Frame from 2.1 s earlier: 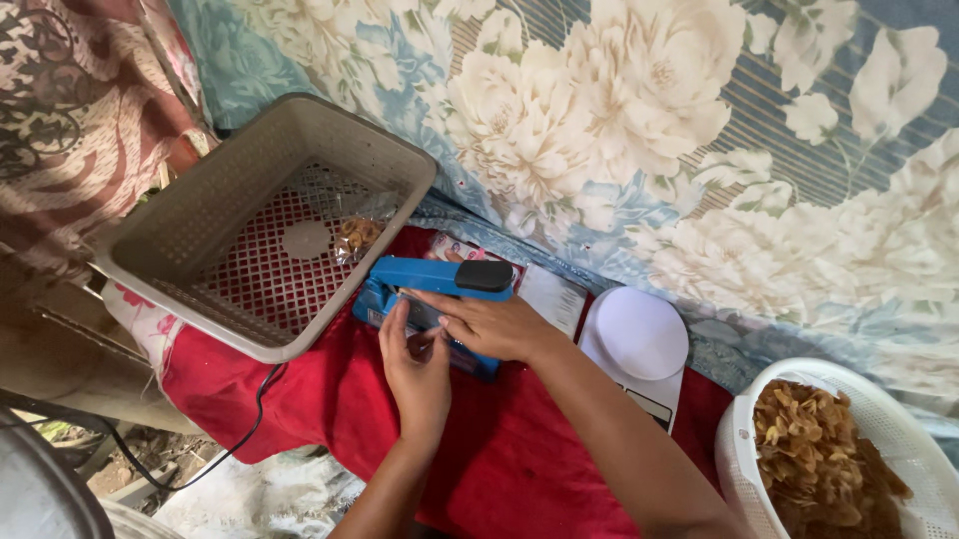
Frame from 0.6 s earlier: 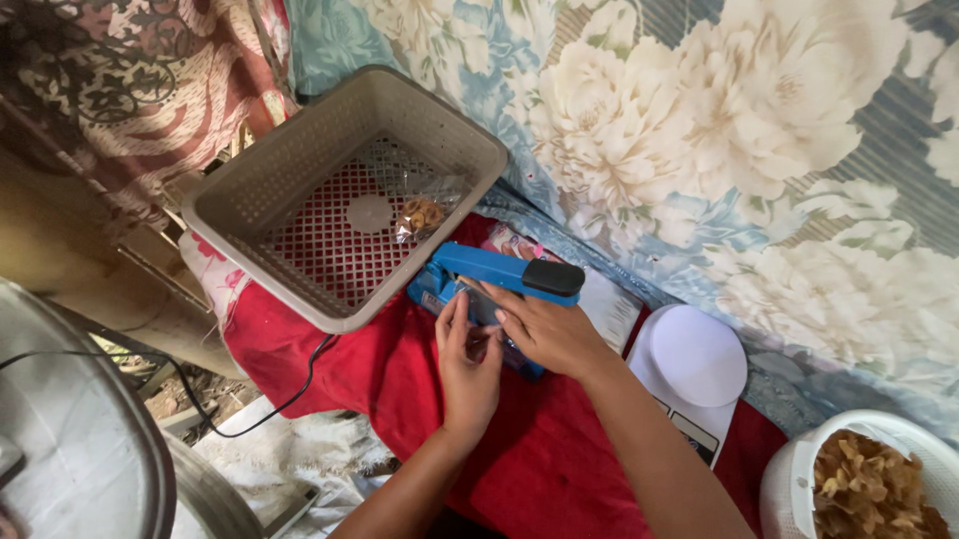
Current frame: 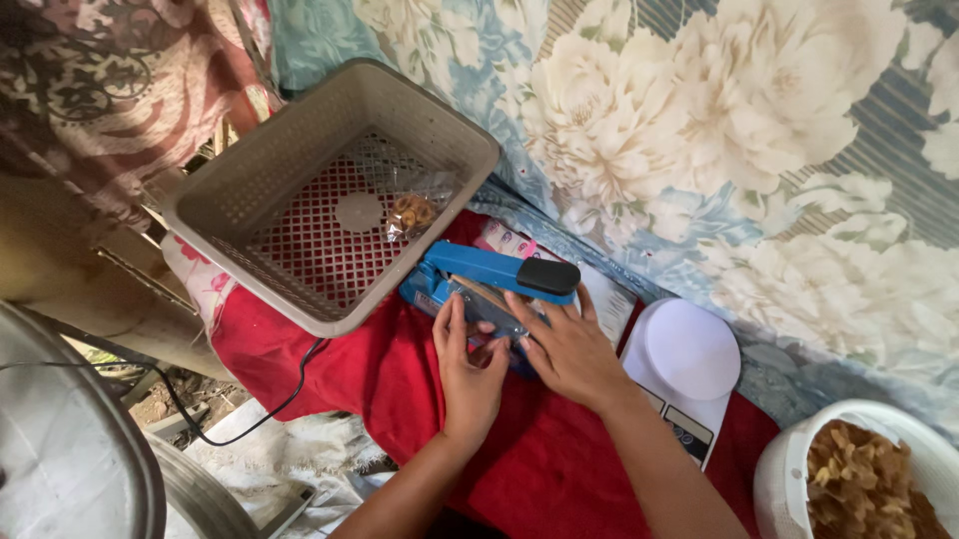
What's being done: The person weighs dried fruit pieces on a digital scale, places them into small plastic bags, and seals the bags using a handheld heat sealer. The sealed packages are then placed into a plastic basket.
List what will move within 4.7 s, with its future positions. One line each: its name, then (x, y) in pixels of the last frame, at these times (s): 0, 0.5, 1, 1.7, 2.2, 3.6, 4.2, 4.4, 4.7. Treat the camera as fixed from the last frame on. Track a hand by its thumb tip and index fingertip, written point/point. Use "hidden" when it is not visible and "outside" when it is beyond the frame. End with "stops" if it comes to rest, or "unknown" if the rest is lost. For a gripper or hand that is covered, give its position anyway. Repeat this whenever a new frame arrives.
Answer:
blue heat sealer: (472, 295) (472, 295) (481, 304) (482, 305) (481, 306) (483, 311) stops
left hand: (503, 345)/(456, 294) (502, 341)/(452, 295) (502, 341)/(450, 294) (489, 336)/(474, 313) (496, 334)/(467, 302) (501, 334)/(471, 304) (495, 337)/(456, 313) (478, 333)/(474, 328) (489, 324)/(495, 338)
right hand: (525, 342)/(509, 293) (541, 326)/(529, 296) (547, 323)/(536, 293) (549, 336)/(540, 311) (548, 334)/(540, 311) (555, 318)/(540, 286) (544, 349)/(537, 320) stops

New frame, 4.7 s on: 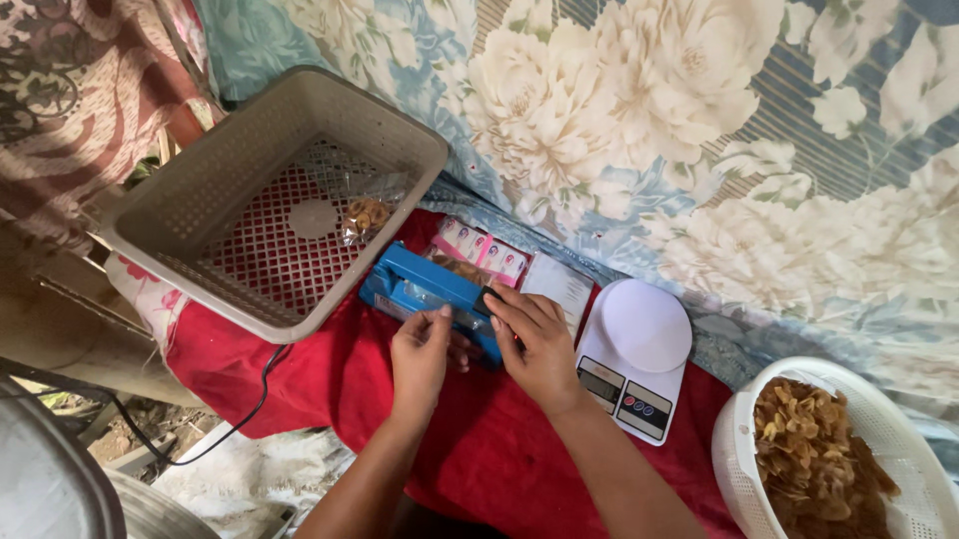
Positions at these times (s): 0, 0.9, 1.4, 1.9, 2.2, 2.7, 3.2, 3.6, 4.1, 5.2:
clear bag of dried fruit: (454, 289) (456, 286) (498, 302) (600, 330) (602, 343) (601, 345) (472, 260) (375, 184) stops
small clear plastic bag: (556, 284) (556, 284) (556, 284) (556, 284) (556, 284) (556, 284) (556, 284) (551, 298) (597, 359) (675, 434)
left hand: (444, 310)/(452, 323) (452, 309)/(458, 322) (480, 301)/(491, 313) (614, 296)/(599, 267) (613, 338)/(621, 327) (613, 338)/(623, 325) (473, 208)/(481, 203) (376, 130)/(351, 97) (610, 390)/(617, 362) (722, 410)/(714, 375)
right hand: (496, 320)/(487, 298) (496, 320)/(489, 298) (523, 312)/(525, 254) (628, 346)/(620, 318) (630, 343)/(616, 321) (629, 347)/(612, 327) (592, 362)/(585, 351) (546, 350)/(549, 324) (614, 356)/(606, 344) (741, 396)/(756, 393)

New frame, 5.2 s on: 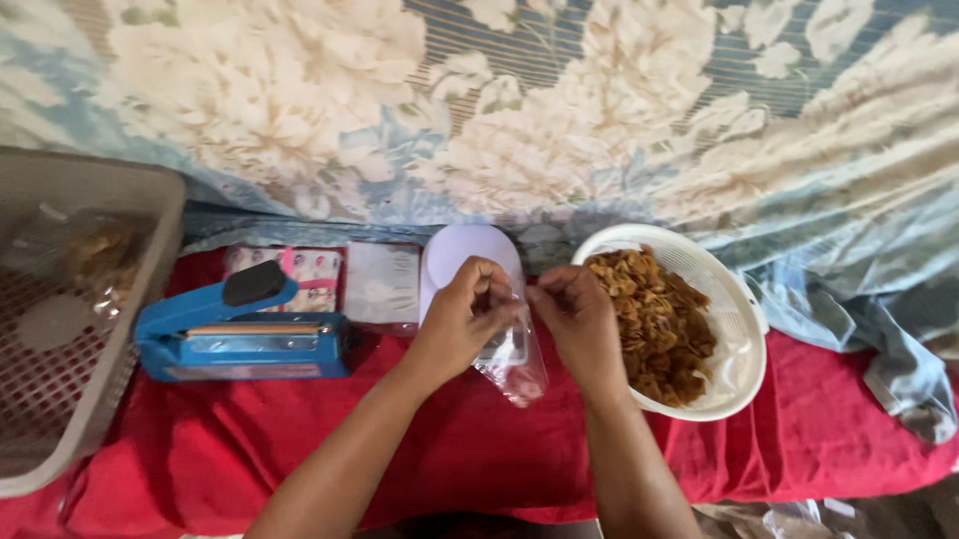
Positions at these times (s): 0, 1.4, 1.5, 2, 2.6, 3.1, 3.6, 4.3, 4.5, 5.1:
small clear plastic bag: (511, 347) (559, 297) (568, 300) (588, 313) (567, 300) (561, 296) (566, 300) (571, 308) (564, 298) (562, 297)
left hand: (520, 309)/(502, 283) (537, 293)/(548, 261) (547, 294)/(557, 262) (578, 310)/(585, 283) (561, 299)/(561, 258) (552, 298)/(550, 259) (555, 303)/(555, 264) (566, 314)/(569, 277) (562, 300)/(561, 257) (554, 298)/(552, 260)
right hand: (534, 290)/(544, 282) (679, 308)/(682, 297) (697, 334)/(702, 327) (656, 308)/(658, 294) (661, 286)/(664, 269) (702, 394)/(697, 373) (692, 336)/(690, 322) (576, 292)/(573, 280) (658, 284)/(647, 268) (684, 329)/(678, 315)

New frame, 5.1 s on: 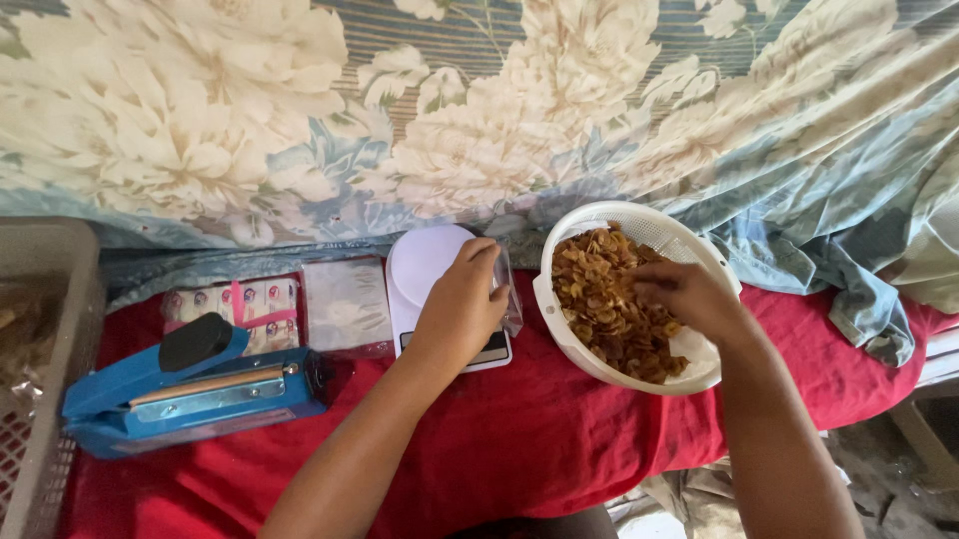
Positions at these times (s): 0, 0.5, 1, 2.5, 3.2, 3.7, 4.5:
small clear plastic bag: (508, 292) (508, 293) (507, 289) (488, 266) (507, 287) (492, 279) (495, 276)
left hand: (503, 289)/(493, 249) (502, 289)/(493, 249) (500, 289)/(491, 250) (491, 269)/(470, 224) (509, 295)/(492, 247) (496, 282)/(475, 237) (499, 284)/(477, 237)
right hand: (640, 289)/(632, 274) (676, 243)/(674, 230) (651, 290)/(650, 282) (661, 324)/(658, 290) (596, 267)/(599, 252) (565, 286)/(556, 266) (659, 254)/(647, 243)

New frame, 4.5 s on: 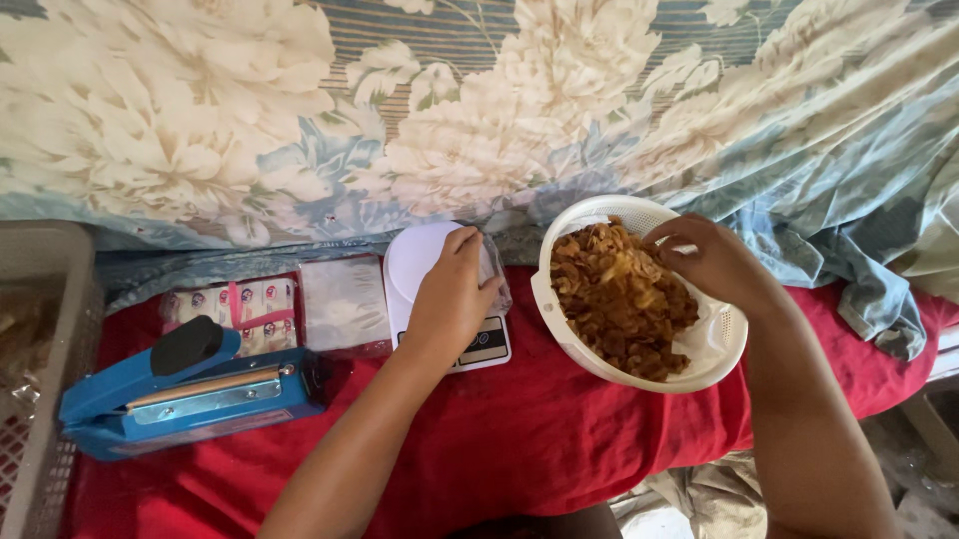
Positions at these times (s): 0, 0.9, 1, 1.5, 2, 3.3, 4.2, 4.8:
small clear plastic bag: (493, 274) (498, 280) (500, 280) (501, 283) (509, 287) (493, 278) (502, 288) (500, 289)
left hand: (497, 282)/(475, 235) (500, 287)/(480, 239) (501, 290)/(483, 243) (502, 292)/(483, 247) (512, 297)/(495, 254) (495, 285)/(476, 241) (502, 298)/(489, 254) (500, 296)/(487, 253)
right hand: (660, 251)/(647, 239) (606, 281)/(617, 271) (609, 272)/(617, 273) (594, 302)/(599, 285) (530, 270)/(532, 258) (584, 286)/(575, 271) (587, 258)/(588, 254) (600, 249)/(595, 245)

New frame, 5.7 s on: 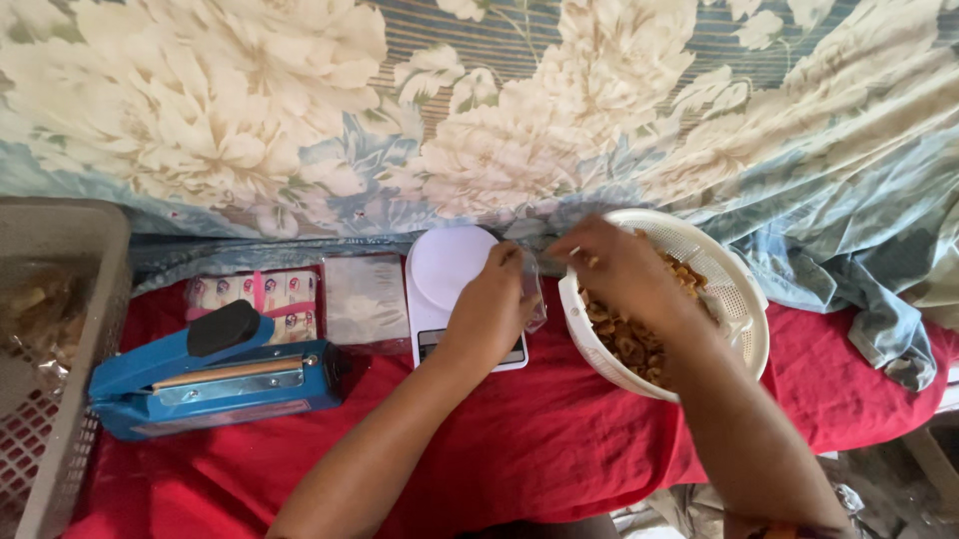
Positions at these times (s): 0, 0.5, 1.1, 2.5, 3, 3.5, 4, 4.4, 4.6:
right hand: (567, 262)/(556, 250) (647, 302)/(637, 297) (621, 295)/(624, 293) (644, 267)/(642, 261) (637, 270)/(645, 273) (602, 281)/(612, 277) (595, 275)/(599, 264) (541, 277)/(539, 263) (591, 263)/(596, 253)

